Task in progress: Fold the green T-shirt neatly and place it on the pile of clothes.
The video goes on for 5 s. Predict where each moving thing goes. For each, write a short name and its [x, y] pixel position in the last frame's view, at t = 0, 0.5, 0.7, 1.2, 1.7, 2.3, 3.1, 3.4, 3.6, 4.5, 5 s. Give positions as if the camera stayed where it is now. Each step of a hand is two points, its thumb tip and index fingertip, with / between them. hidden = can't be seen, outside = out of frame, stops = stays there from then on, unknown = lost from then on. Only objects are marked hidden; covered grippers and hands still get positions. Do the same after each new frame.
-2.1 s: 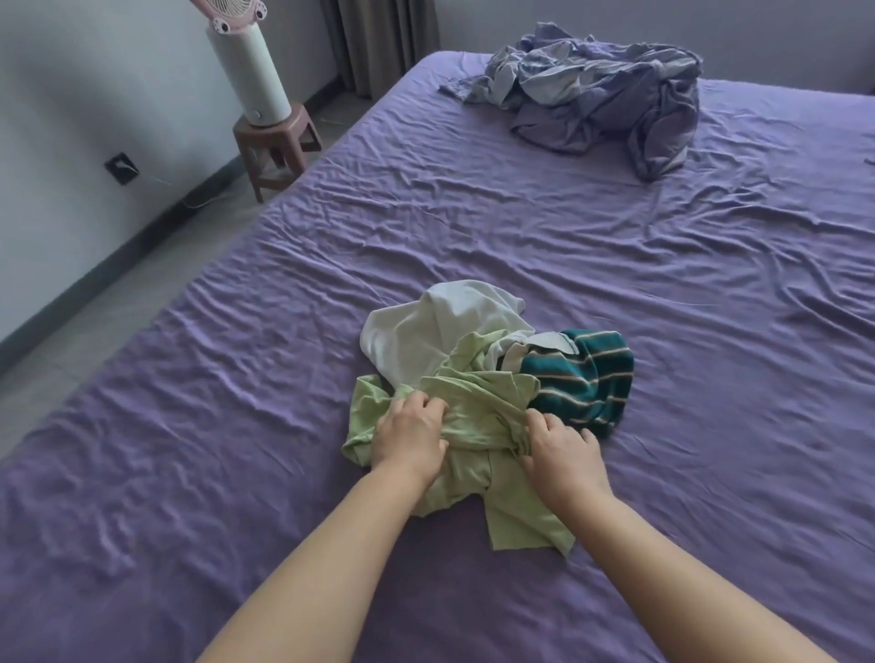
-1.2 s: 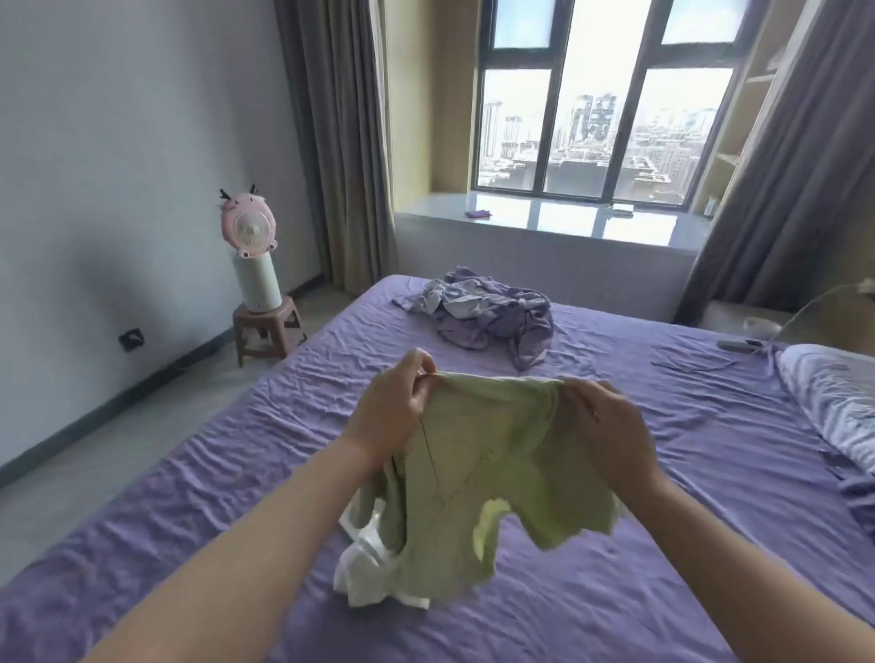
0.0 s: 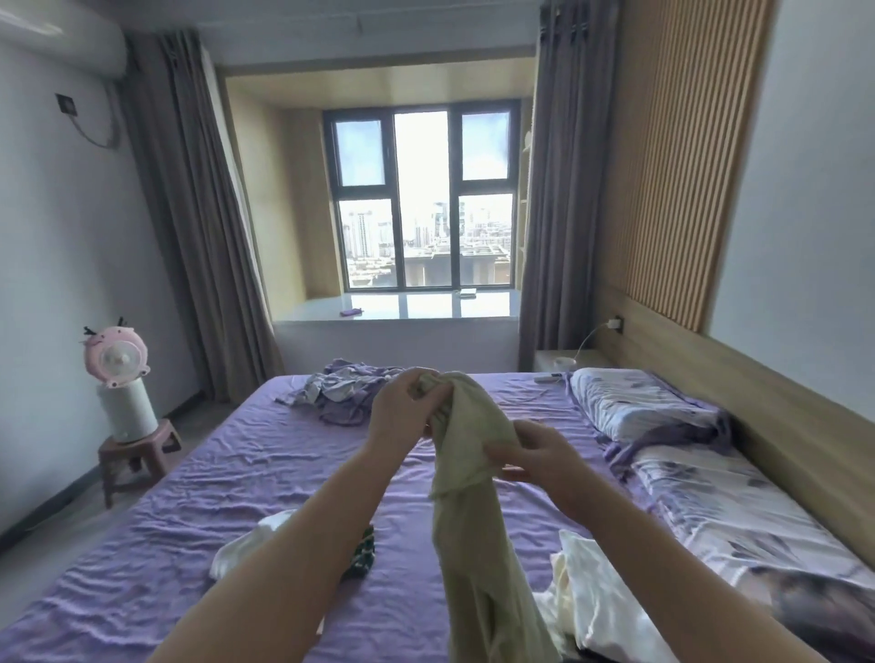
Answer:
light green T-shirt: [472, 526] [410, 530] [387, 529] [359, 483] [346, 496] [316, 509] [264, 535] [264, 554] [287, 568] outside outside
left hand: [448, 385]/[442, 379] [437, 428]/[430, 378] [397, 402]/[388, 388] [306, 407]/[320, 362] [381, 350]/[382, 352] [309, 317]/[308, 326] [154, 346]/[157, 353] [213, 395]/[205, 388] [207, 395]/[196, 407] [149, 360]/[173, 352] [285, 485]/[286, 486]
right hand: [486, 449]/[485, 441] [407, 391]/[419, 400] [393, 425]/[398, 417] [377, 375]/[372, 377] [393, 434]/[403, 436] [368, 480]/[386, 485] [391, 396]/[388, 402] [402, 386]/[399, 394] [417, 390]/[412, 395] [553, 409]/[556, 398] [459, 501]/[473, 499]

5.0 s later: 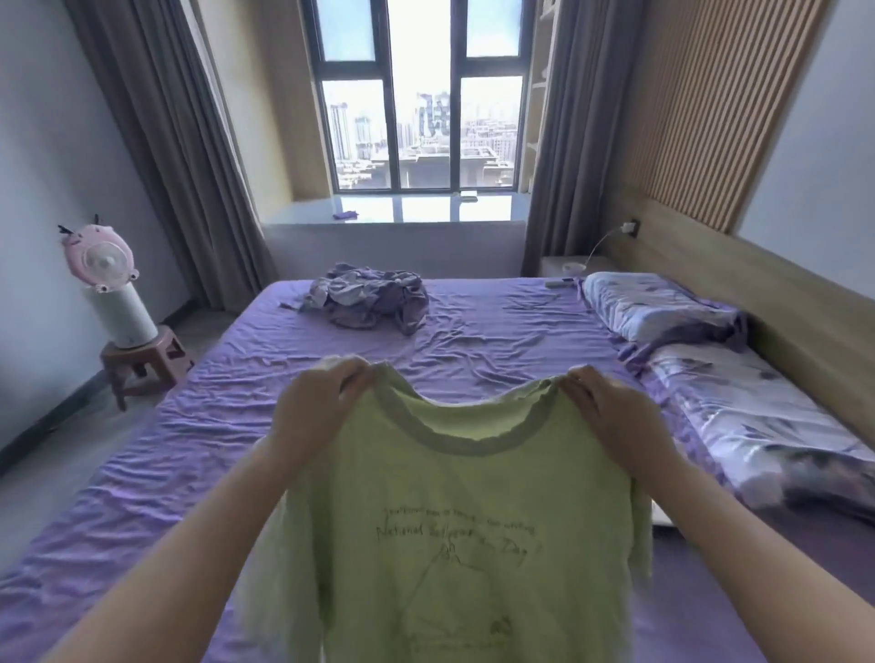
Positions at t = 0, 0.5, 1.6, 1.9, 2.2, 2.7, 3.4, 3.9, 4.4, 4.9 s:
light green T-shirt: [465, 547] [453, 524] [458, 534] [464, 538] [476, 528] [493, 531] [479, 537] [460, 534] [467, 548] [491, 527]
left hand: [371, 372]/[369, 374] [414, 452]/[410, 460] [480, 502]/[485, 490] [504, 496]/[500, 475] [515, 482]/[510, 464] [539, 473]/[541, 454] [436, 467]/[431, 448] [403, 454]/[404, 452] [509, 514]/[506, 496] [559, 483]/[568, 468]
right hand: [561, 384]/[570, 383] [503, 456]/[511, 462] [504, 468]/[512, 460] [537, 500]/[535, 487] [545, 458]/[540, 457] [552, 479]/[553, 454] [514, 502]/[509, 484] [507, 462]/[501, 456] [526, 519]/[520, 505] [567, 481]/[564, 465]

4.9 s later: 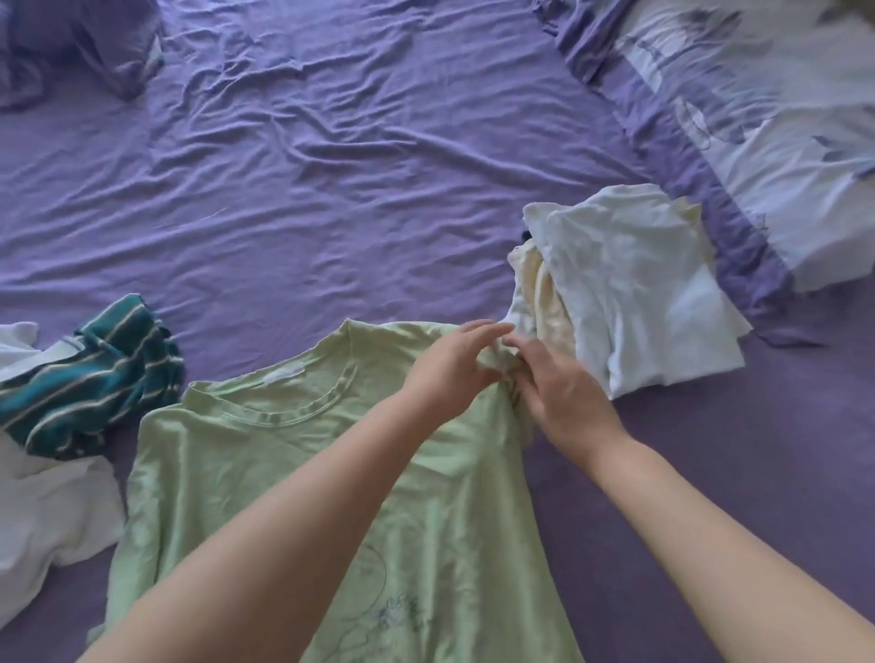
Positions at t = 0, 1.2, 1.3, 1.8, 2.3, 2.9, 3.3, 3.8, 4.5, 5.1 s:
light green T-shirt: [376, 526] [353, 578] [355, 597] [361, 599] [360, 636] [319, 621] [296, 574] [214, 581] [317, 566] outside
left hand: [499, 370]/[511, 330] [483, 522]/[459, 458] [474, 555]/[449, 486] outside/[415, 618] outside [119, 661]/[92, 611] [104, 618]/[108, 599] outside outside outside
right hand: [515, 367]/[504, 335] [513, 501]/[491, 451] [495, 564]/[484, 518] [582, 638]/[540, 581] outside outside/[172, 606] [128, 526]/[83, 513] [69, 466]/[73, 462] outside/[203, 631] outside

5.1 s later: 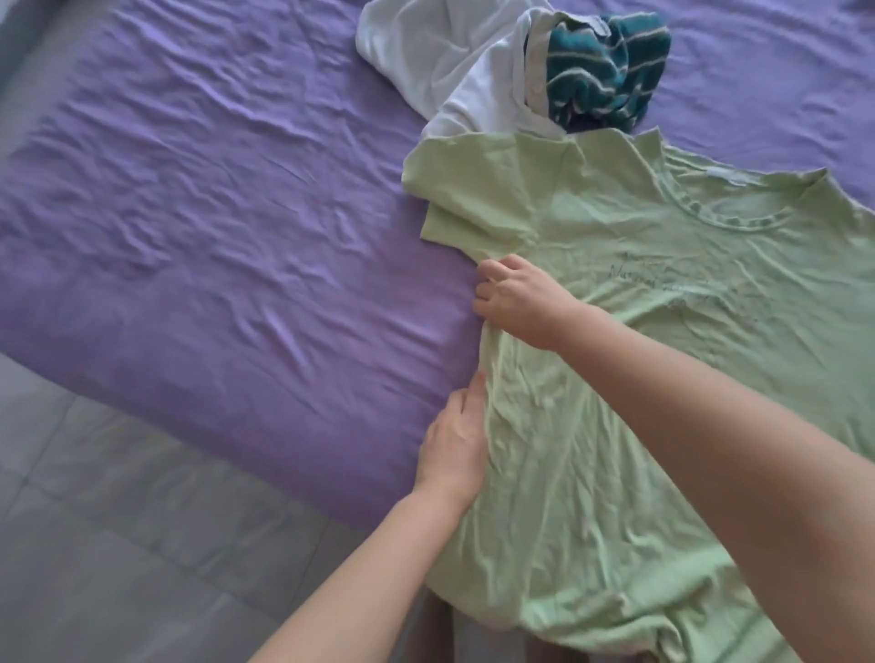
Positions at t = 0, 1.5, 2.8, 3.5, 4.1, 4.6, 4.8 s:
light green T-shirt: [670, 396] [673, 416] [723, 469] [712, 456] [686, 422] [685, 359] [690, 346]
left hand: [475, 427]/[478, 366] [513, 556]/[542, 494] [734, 655]/[764, 618] outside [754, 521]/[786, 481] [784, 428]/[829, 375] [783, 428]/[841, 360]
right hand: [508, 314]/[509, 325] [580, 595]/[593, 528] outside outside [813, 580]/[812, 514] [832, 442]/[856, 395] [828, 432]/[864, 379]

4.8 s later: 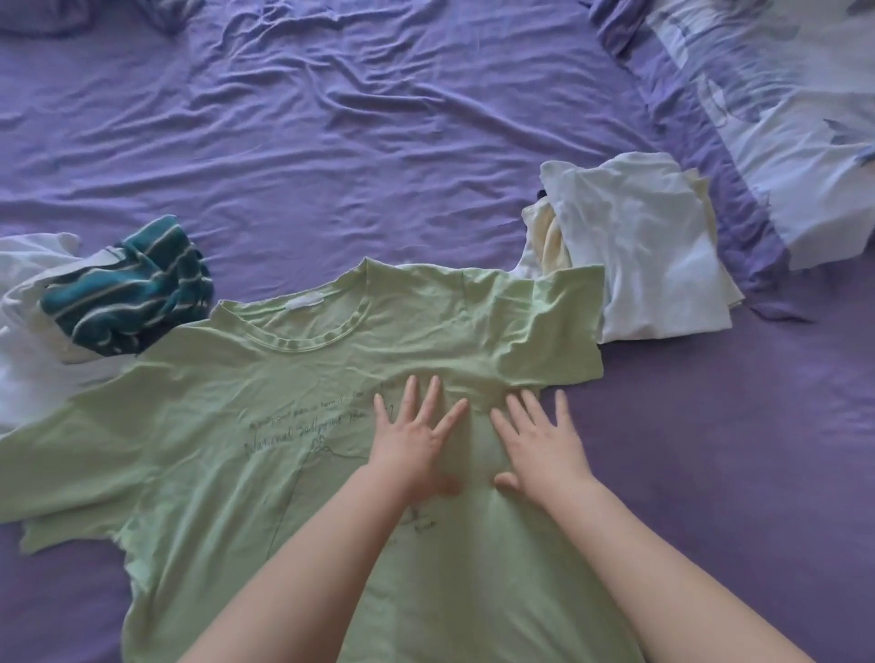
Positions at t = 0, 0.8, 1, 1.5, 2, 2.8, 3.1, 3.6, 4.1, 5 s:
light green T-shirt: [342, 472] [347, 440] [353, 442] [340, 444] [326, 441] [327, 480] [292, 461] [224, 477] [192, 496] [349, 482]
left hand: [463, 480]/[466, 393] [520, 354]/[497, 313] [476, 356]/[454, 334] [440, 337]/[417, 324] [415, 319]/[407, 297] [260, 496]/[245, 451] [117, 512]/[97, 468] outside [14, 472]/outside [245, 557]/[248, 503]
right hand: [489, 462]/[489, 396] [575, 311]/[545, 269] [497, 291]/[487, 266] [526, 440]/[489, 375] [481, 429]/[469, 408] [300, 469]/[303, 413] [164, 493]/[163, 435] outside [36, 409]/[49, 428] [333, 555]/[311, 495]

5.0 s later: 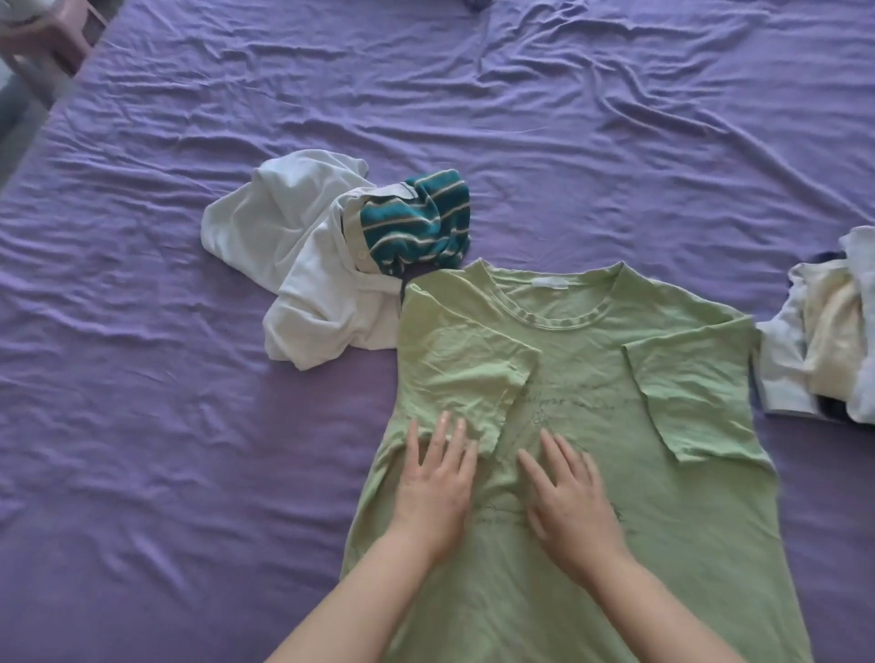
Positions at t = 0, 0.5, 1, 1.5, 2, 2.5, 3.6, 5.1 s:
light green T-shirt: [567, 465] [566, 533] [572, 550] [587, 588] [605, 553] [600, 467] [574, 396] [570, 388]
left hand: [460, 491]/[462, 445] outside outside outside [523, 618]/[538, 602] [534, 437]/[531, 397] [534, 315]/[546, 295] [757, 413]/[757, 365]
right hand: [531, 524]/[522, 461] outside outside outside [705, 628]/[688, 609] [674, 451]/[676, 427] [614, 317]/[619, 290] [761, 495]/[747, 457]

